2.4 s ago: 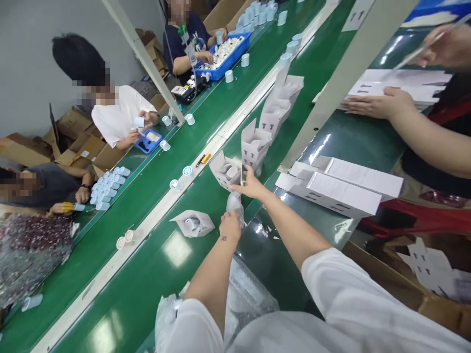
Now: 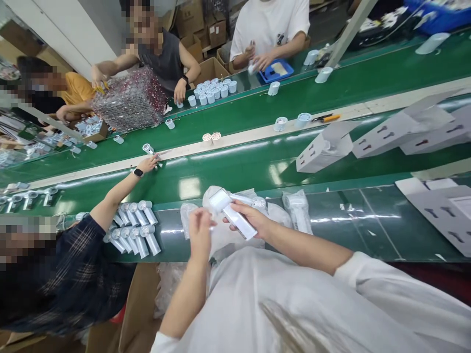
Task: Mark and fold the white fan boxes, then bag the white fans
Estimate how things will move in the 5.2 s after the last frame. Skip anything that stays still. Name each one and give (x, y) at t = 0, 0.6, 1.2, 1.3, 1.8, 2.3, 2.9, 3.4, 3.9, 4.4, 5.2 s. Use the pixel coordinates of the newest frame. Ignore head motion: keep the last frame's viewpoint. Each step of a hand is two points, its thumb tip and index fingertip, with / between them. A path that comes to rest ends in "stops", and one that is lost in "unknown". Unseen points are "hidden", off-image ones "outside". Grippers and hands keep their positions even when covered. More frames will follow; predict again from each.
white handheld fan: (233, 214) (258, 231) (261, 230) (262, 229) (281, 241) (281, 246) (287, 239) (276, 240) (329, 215) (327, 214) (324, 211)
translucent plastic bag: (219, 226) (231, 216) (241, 208) (248, 201) (265, 210) (261, 216) (275, 225) (274, 238) (330, 219) (326, 217) (323, 213)
white handheld fan: (151, 239) (151, 239) (151, 239) (151, 239) (151, 239) (151, 239) (151, 239) (151, 239) (151, 239) (156, 239) (234, 240)
right hand: (228, 206)/(228, 205) (254, 227)/(252, 219) (262, 216)/(267, 212) (266, 216)/(271, 212) (287, 222)/(281, 212) (276, 224)/(275, 216) (278, 228)/(282, 228) (299, 222)/(302, 228) (326, 215)/(333, 201) (308, 195)/(311, 196) (228, 232)/(217, 225)

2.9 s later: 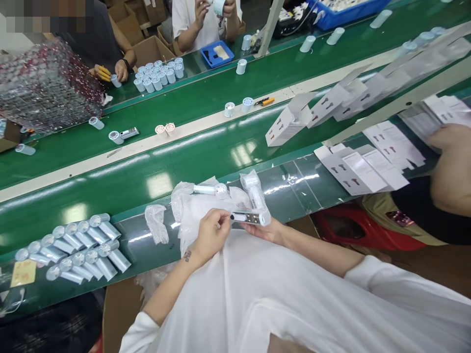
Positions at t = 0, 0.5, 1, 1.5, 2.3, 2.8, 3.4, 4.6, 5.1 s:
white handheld fan: (247, 218) (237, 221) (274, 188) (272, 188) stops
translucent plastic bag: (234, 209) (234, 222) (274, 192) (271, 191) (270, 187) stops
white handheld fan: (116, 256) (116, 256) (116, 256) (118, 259) (202, 235) (211, 217) (226, 232) (258, 227) (277, 201)
translucent plastic bag: (156, 223) (156, 223) (156, 223) (156, 223) (154, 224) (182, 203) (205, 217) (256, 227) (276, 202)
left hand: (225, 220)/(230, 218) (218, 227)/(226, 225) (137, 232)/(148, 236) (127, 250)/(133, 262) (158, 229)/(161, 230) (182, 222)/(180, 222) (207, 228)/(211, 223) (262, 239)/(261, 232) (113, 215)/(110, 230)
right hand: (235, 212)/(239, 211) (247, 206)/(251, 209) (270, 191)/(273, 177) (255, 176)/(257, 176) (189, 231)/(181, 225) (199, 212)/(203, 209) (209, 213)/(216, 209) (268, 210)/(266, 220) unknown

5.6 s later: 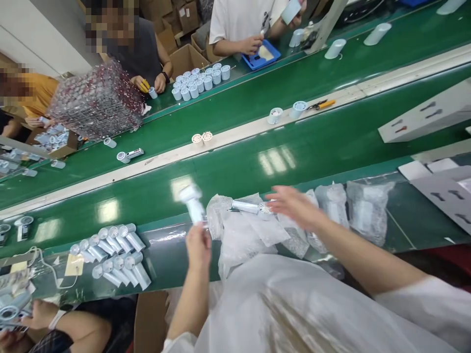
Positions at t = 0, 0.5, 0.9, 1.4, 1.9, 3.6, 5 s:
white handheld fan: (194, 207) (264, 229) (251, 247) (273, 251) (298, 252) (344, 208) (364, 206)
translucent plastic bag: (217, 214) (215, 211) (216, 215) (235, 216) (250, 207) (348, 207) (363, 203)
white handheld fan: (138, 270) (138, 270) (138, 270) (138, 270) (138, 270) (145, 267) (263, 250)
translucent plastic bag: hidden hidden hidden hidden hidden (241, 241) (238, 214)
left hand: (200, 222)/(202, 233) (209, 230)/(211, 227) (226, 242)/(223, 241) (235, 236)/(231, 239) (259, 255)/(269, 256) (154, 265)/(162, 280) (239, 243)/(241, 242)
right hand: (280, 191)/(270, 196) (264, 228)/(247, 219) (253, 249)/(235, 233) (275, 254)/(253, 232) (294, 245)/(287, 229) (324, 203)/(326, 197) (263, 243)/(249, 237)

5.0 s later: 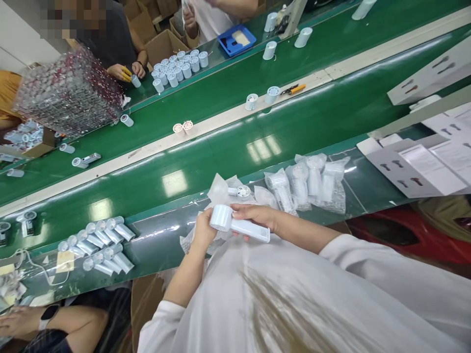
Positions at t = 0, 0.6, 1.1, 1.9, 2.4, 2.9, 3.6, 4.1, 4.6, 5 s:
white handheld fan: (237, 224) (250, 227) (259, 234) (284, 240) (302, 182) stops
translucent plastic bag: (216, 196) (221, 201) (227, 213) (280, 239) (300, 185) stops
white handheld fan: hidden hidden hidden hidden hidden (134, 232) (136, 234) (190, 204) (222, 201) (242, 202)
translucent plastic bag: hidden hidden hidden hidden hidden (214, 227) (213, 214) (218, 217) (222, 224) (225, 220)
left hand: (218, 221)/(220, 220) (218, 228)/(223, 227) (231, 231)/(236, 228) (260, 239)/(261, 241) (156, 230)/(154, 241) (133, 227)/(136, 234) (142, 237)/(139, 242) (190, 236)/(194, 235) (216, 208)/(205, 201) (219, 202)/(216, 204)
right hand: (234, 216)/(225, 213) (242, 216)/(239, 210) (248, 219)/(246, 220) (303, 224)/(297, 227) (297, 195)/(308, 177) (231, 202)/(230, 195) (202, 201)/(210, 200) (190, 182)/(197, 187) (224, 199)/(218, 191) (242, 199)/(227, 187)

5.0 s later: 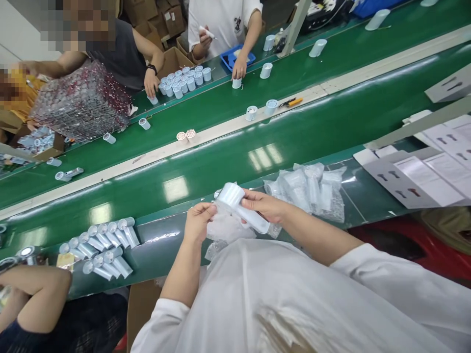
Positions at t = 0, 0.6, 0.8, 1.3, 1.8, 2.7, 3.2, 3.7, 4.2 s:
white handheld fan: (241, 207) (253, 226) (253, 231) (263, 235) (265, 236) hidden hidden hidden hidden
translucent plastic bag: (224, 225) (215, 203) (220, 208) (234, 209) (257, 233) hidden hidden hidden hidden
white handheld fan: (119, 262) (119, 262) (119, 262) (119, 262) (119, 262) (119, 262) (120, 264) (189, 231) (226, 262)
translucent plastic bag: hidden hidden hidden hidden hidden (220, 252) (220, 252) (220, 252) (207, 256)
left hand: (219, 207)/(217, 208) (223, 226)/(230, 220) (226, 232)/(232, 226) (246, 234)/(247, 227) (292, 268)/(302, 271) (167, 326)/(168, 327) (132, 266)/(127, 271) (197, 250)/(199, 246) (198, 265)/(200, 267)
right hand: (241, 204)/(227, 192) (243, 221)/(236, 211) (242, 222)/(243, 216) (251, 219)/(257, 221) (271, 233)/(266, 222) (234, 247)/(229, 243) (217, 257)/(215, 252) (187, 224)/(187, 225) (229, 260)/(219, 249)

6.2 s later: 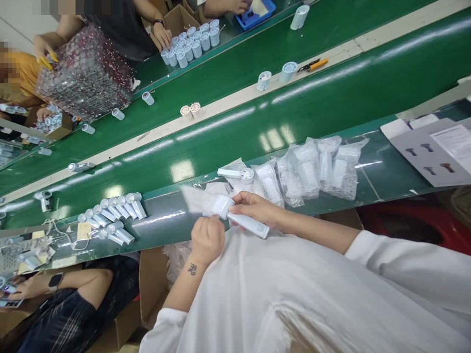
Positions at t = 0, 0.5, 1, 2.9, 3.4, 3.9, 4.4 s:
white handheld fan: (240, 216) (248, 207) (246, 206) (259, 145) (314, 57) (295, 89) (298, 103)
translucent plastic bag: (203, 201) (235, 210) (239, 214) (264, 133) (326, 40) (301, 81) (300, 100)
white fan box: hidden hidden hidden outside (296, 97) (292, 112) (299, 105)
left hand: (218, 221)/(222, 216) (234, 217)/(233, 209) (228, 225)/(237, 205) (248, 139)/(252, 131) (305, 64)/(299, 52) (292, 89)/(298, 85) (307, 121)/(299, 121)
right hand: (227, 210)/(232, 203) (242, 203)/(236, 204) (245, 211)/(249, 211) outside (312, 84)/(309, 88) (293, 101)/(292, 101) (303, 107)/(300, 110)

